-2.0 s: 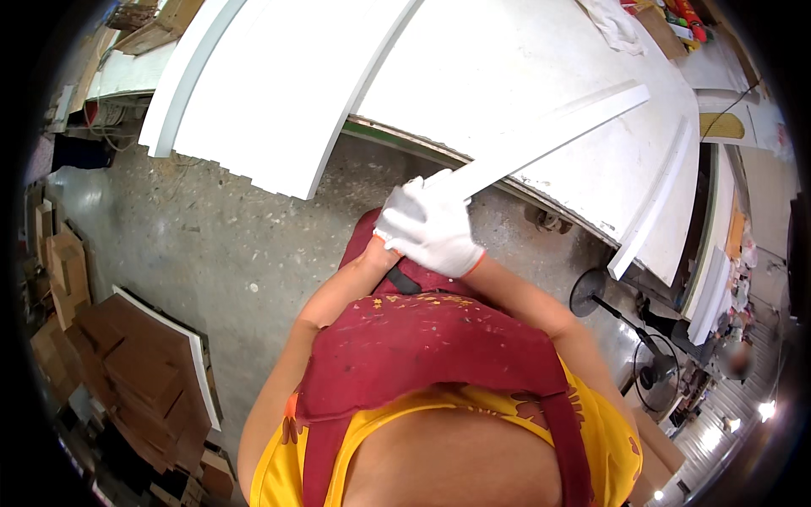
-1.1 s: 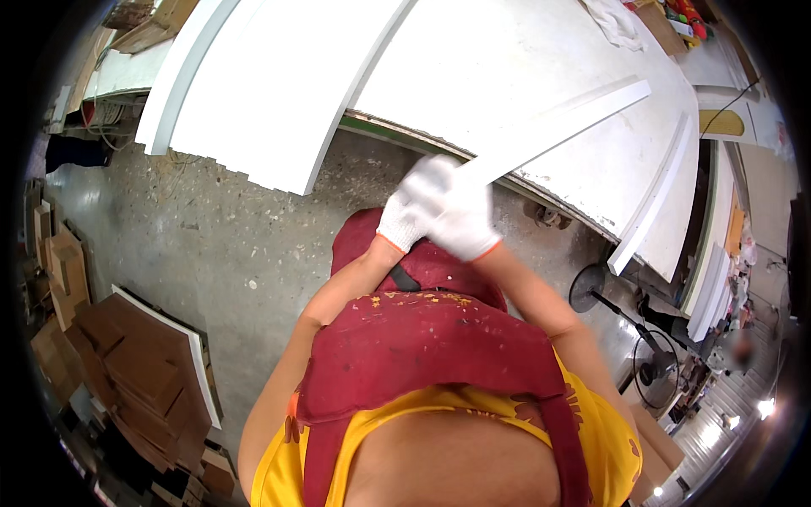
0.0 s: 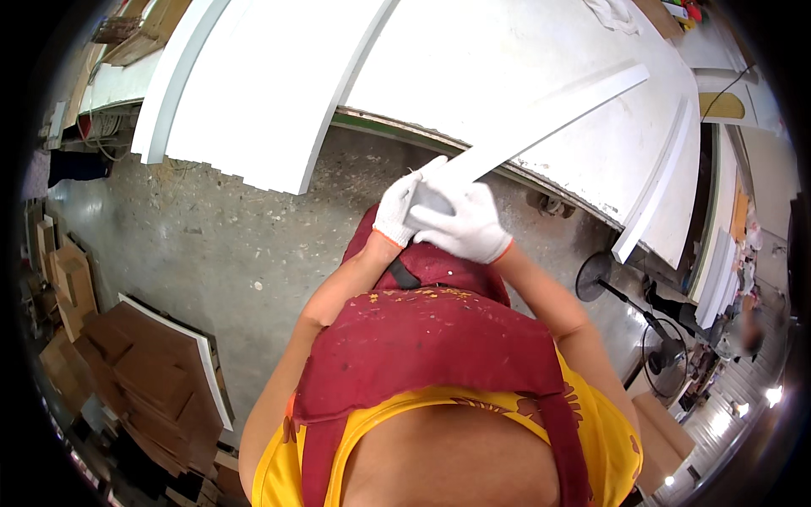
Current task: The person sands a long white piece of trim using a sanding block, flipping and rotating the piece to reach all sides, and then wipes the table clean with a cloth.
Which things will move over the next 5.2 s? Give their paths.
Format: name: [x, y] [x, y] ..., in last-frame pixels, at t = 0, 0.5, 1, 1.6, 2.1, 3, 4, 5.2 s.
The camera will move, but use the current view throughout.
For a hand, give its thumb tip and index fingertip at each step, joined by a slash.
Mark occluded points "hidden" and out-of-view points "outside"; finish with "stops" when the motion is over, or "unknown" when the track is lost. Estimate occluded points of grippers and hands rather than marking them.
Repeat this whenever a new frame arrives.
long white trim piece: [527, 128] [528, 114] [532, 118] [502, 132] [493, 134] [503, 134] [485, 142] [510, 133]
gray sanding block: [430, 205] [443, 170] [434, 168] [629, 79] [622, 74] [633, 86] [553, 94] [403, 185]
left hand: [418, 172]/[444, 159] [390, 178]/[417, 165] [395, 199]/[409, 183] [339, 234]/[358, 224] [341, 229]/[356, 226] [343, 237]/[360, 234] [340, 204]/[380, 209] [367, 185]/[387, 172]
right hand: [427, 230]/[423, 204] [442, 197]/[438, 173] [438, 187]/[438, 174] [618, 78]/[627, 76] [609, 70]/[619, 70] [626, 87]/[635, 83] [546, 101]/[544, 90] [401, 212]/[401, 193]

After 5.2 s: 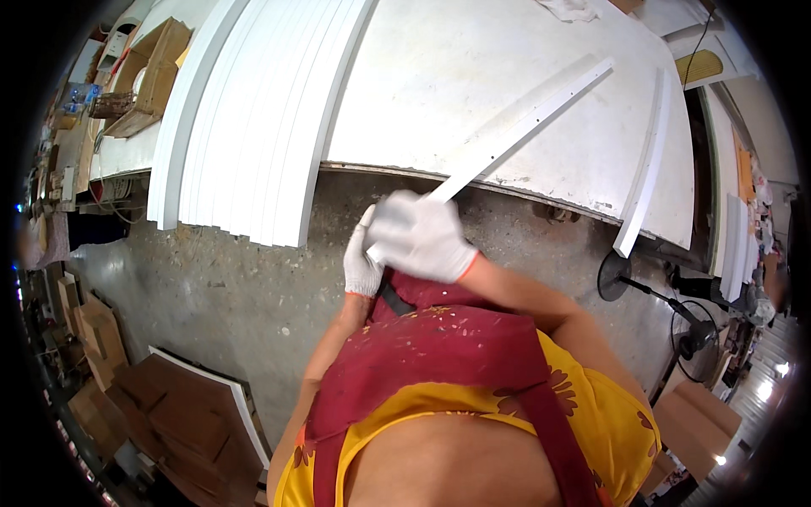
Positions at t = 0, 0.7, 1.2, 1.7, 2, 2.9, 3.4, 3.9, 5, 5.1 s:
long white trim piece: [488, 153] [476, 159] [482, 160] [471, 165] [471, 171] [469, 160] [498, 158] [495, 155] [486, 176] [485, 174]
gray sanding block: [389, 224] [370, 237] [381, 246] [600, 61] [595, 60] [561, 78] [607, 76] [474, 164] [463, 151] [434, 174]
left hand: [363, 227]/[381, 212] [370, 237]/[386, 234] [371, 265]/[380, 258] [345, 297]/[343, 300] [322, 286]/[340, 292] [345, 289]/[345, 295] [358, 278]/[365, 276] [359, 273]/[368, 271] [340, 261]/[371, 263] [338, 262]/[368, 262]
right hand: [392, 249]/[389, 231] [378, 264]/[370, 251] [389, 269]/[383, 253] [592, 65]/[602, 64] [587, 62]/[598, 55] [553, 89]/[549, 74] [606, 64]/[609, 61] [477, 176]/[477, 160] [456, 169]/[449, 157] [437, 192]/[432, 181]

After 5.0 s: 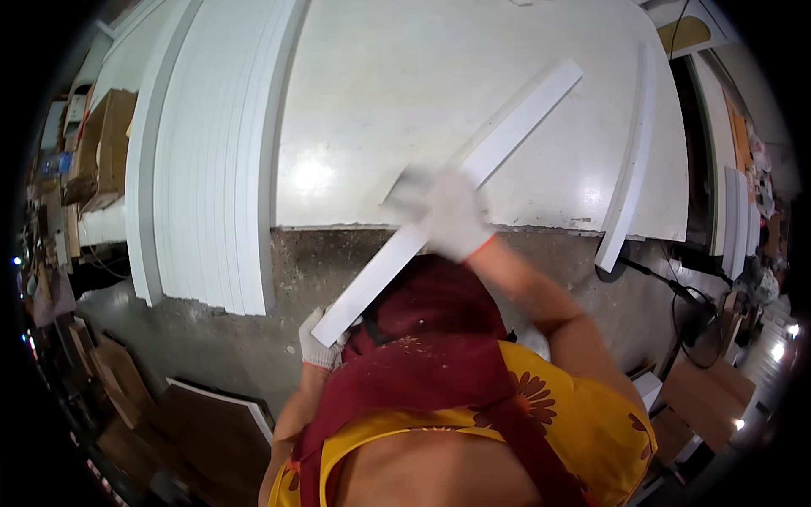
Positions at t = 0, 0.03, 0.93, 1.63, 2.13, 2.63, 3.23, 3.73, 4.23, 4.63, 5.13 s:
long white trim piece: [450, 196] [449, 195] [457, 182] [467, 173] [460, 178] [456, 181] [457, 179] [457, 193] [463, 185] [482, 161] [459, 183]
gray sanding block: [409, 193] [380, 226] [367, 263] [515, 142] [481, 162] [356, 273] [388, 238] [507, 131] [377, 236] [433, 188] [594, 81]
left hand: [314, 308]/[344, 304] [313, 308]/[342, 302] [348, 269]/[365, 247] [329, 253]/[367, 233] [321, 258]/[355, 245] [344, 260]/[372, 236] [345, 261]/[374, 239] [357, 267]/[386, 247] [358, 267]/[375, 259] [363, 299]/[379, 255] [327, 352]/[341, 326]
right hand: [404, 215]/[395, 202] [385, 245]/[379, 233] [370, 291]/[358, 274] [490, 159]/[500, 140] [460, 185]/[463, 161] [362, 297]/[350, 284] [390, 262]/[378, 246] [488, 140]/[514, 116] [376, 267]/[371, 245] [431, 209]/[424, 186] [579, 87]/[587, 77]

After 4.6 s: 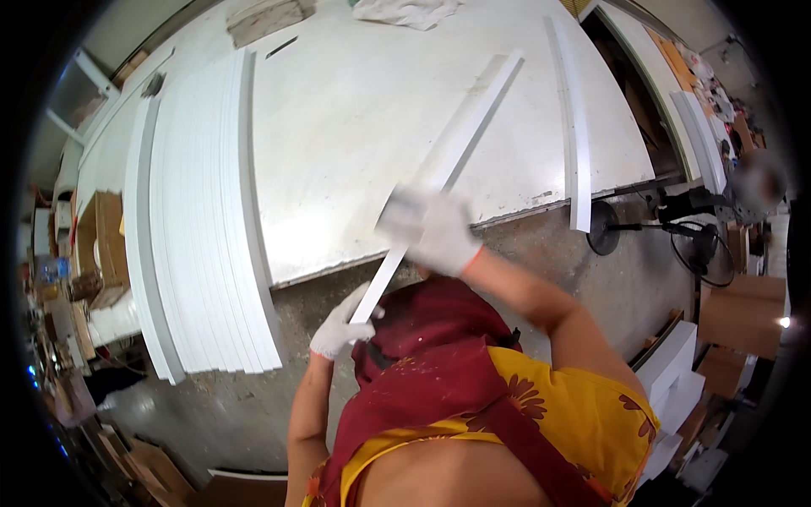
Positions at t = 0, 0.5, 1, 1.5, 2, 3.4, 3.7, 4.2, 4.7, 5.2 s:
long white trim piece: [437, 177] [428, 206] [426, 213] [433, 211] [438, 214] [416, 218] [419, 200] [412, 219] [415, 228] [424, 219]
gray sanding block: [400, 213] [513, 71] [482, 96] [422, 235] [504, 78] [333, 316] [333, 335] [451, 156] [335, 368] [341, 364]
left hand: [368, 331]/[374, 289] [349, 389]/[357, 364] [353, 387]/[357, 370] [355, 371]/[337, 358] [303, 374]/[326, 371] [324, 308]/[340, 289] [321, 318]/[332, 302] [320, 311]/[351, 303] [329, 327]/[359, 317] [343, 328]/[370, 317]
right hand: [404, 232]/[392, 213] [502, 82]/[507, 70] [475, 112]/[473, 95] [430, 257]/[418, 241] [502, 79]/[508, 70] [345, 342]/[331, 326] [352, 353]/[331, 339] [432, 177]/[444, 149] [354, 394]/[330, 378] [361, 391]/[337, 378]

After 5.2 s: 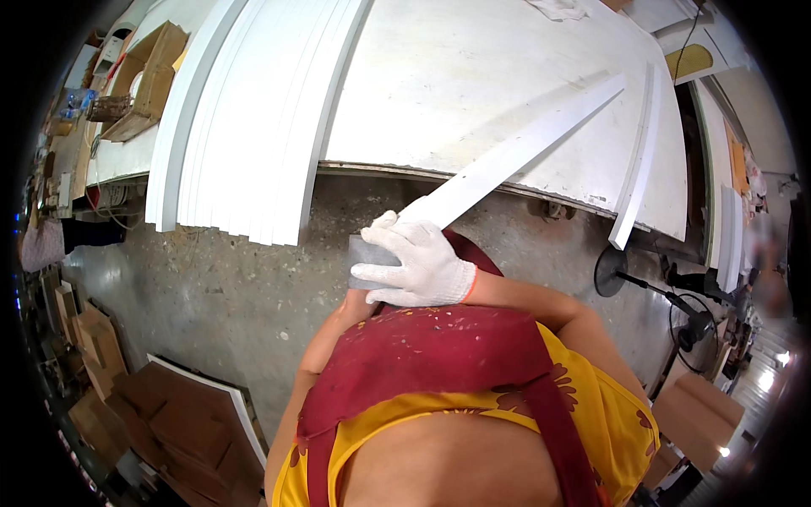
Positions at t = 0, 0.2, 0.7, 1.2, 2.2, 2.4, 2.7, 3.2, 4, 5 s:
long white trim piece: [499, 164] [504, 167] [509, 166] [509, 162] [499, 150] [484, 150] [454, 165] [456, 169] [458, 168] [456, 160]
gray sanding block: [371, 260] [388, 262] [395, 253] [413, 231] [602, 94] [599, 80] [537, 94] [331, 257] [461, 127] [552, 58]
left hand: [374, 234]/[405, 233] [383, 230]/[412, 229] [391, 231]/[413, 226] [373, 237]/[395, 232] [319, 276]/[324, 267] [303, 264]/[320, 269] [304, 266]/[325, 277] [336, 253]/[360, 256] [346, 238]/[376, 245] [322, 279]/[340, 276]
right hand: [377, 298]/[362, 272] [389, 306]/[374, 271] [399, 288]/[385, 267] [416, 262]/[407, 237] [600, 84]/[603, 82] [591, 78]/[602, 76] [523, 107]/[534, 87] [341, 289]/[335, 272] [444, 150]/[455, 122] [539, 63]/[544, 54]

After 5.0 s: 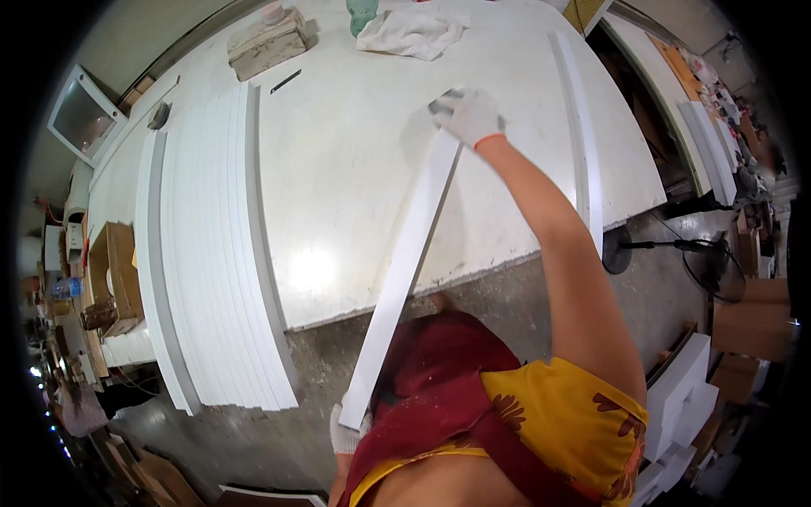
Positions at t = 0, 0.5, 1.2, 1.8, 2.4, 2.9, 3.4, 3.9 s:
long white trim piece: [408, 251] [411, 248] [411, 248] [410, 251] [404, 270] [390, 282] [392, 265] [372, 286]
gray sanding block: [446, 104] [459, 82] [402, 200] [466, 85] [352, 430] [421, 191] [382, 250] [465, 145]
left hand: [338, 407]/[351, 400] [326, 406]/[356, 399] [361, 423]/[366, 413] [342, 412]/[355, 407] [375, 419]/[375, 400] [355, 415]/[369, 410] [384, 380]/[384, 356] [366, 431]/[356, 392]
right hand: [435, 120]/[437, 103] [452, 83]/[458, 76] [410, 229]/[397, 208] [455, 98]/[465, 79] [378, 446]/[363, 437] [412, 220]/[405, 194] [388, 268]/[373, 242] [454, 159]/[459, 137]

